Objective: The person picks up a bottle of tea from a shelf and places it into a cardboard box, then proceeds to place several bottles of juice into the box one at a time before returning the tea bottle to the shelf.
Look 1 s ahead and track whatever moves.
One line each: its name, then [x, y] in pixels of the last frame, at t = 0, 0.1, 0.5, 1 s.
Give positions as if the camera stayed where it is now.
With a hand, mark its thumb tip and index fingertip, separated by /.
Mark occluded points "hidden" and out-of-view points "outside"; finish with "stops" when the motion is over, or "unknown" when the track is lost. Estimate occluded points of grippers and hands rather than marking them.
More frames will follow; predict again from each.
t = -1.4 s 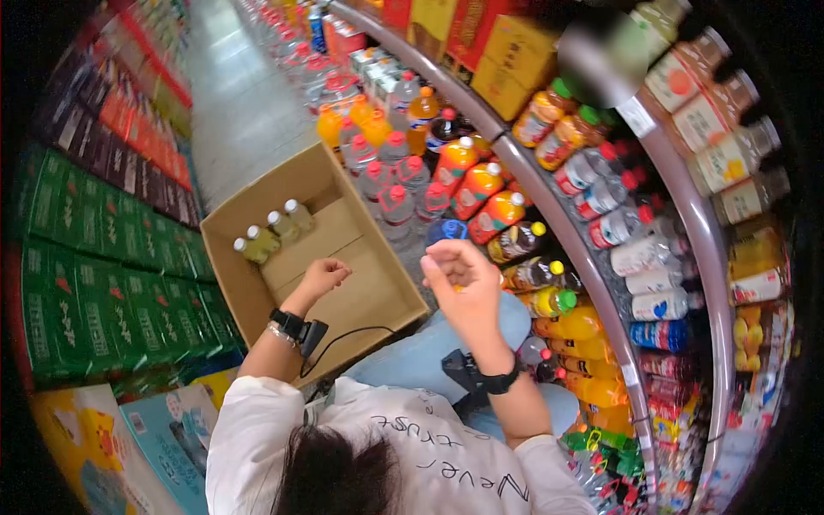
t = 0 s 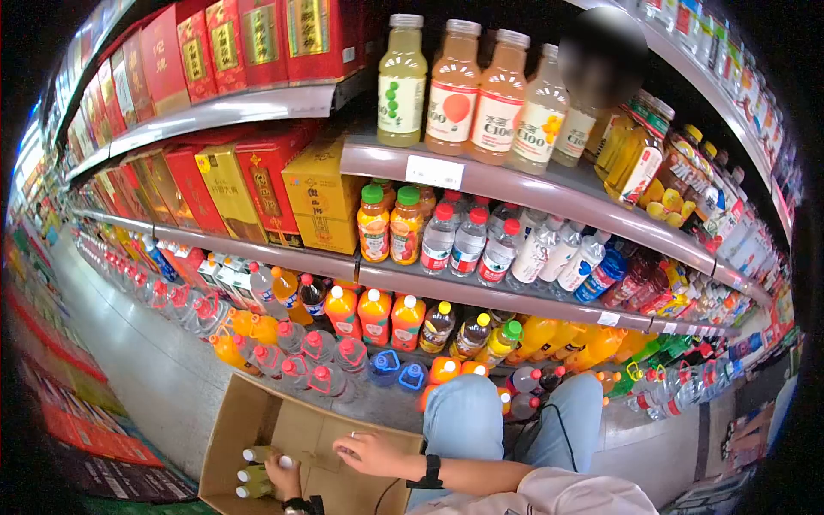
pale juice bottle with white cap: [281, 465] [287, 472] [528, 459] [657, 192]
left hand: [294, 463]/[279, 458] [294, 467]/[281, 459] [405, 448]/[394, 419] [598, 256]/[586, 203]
right hand: [341, 454]/[336, 446] [345, 458]/[340, 450] [406, 451]/[401, 405] [620, 223]/[624, 196]

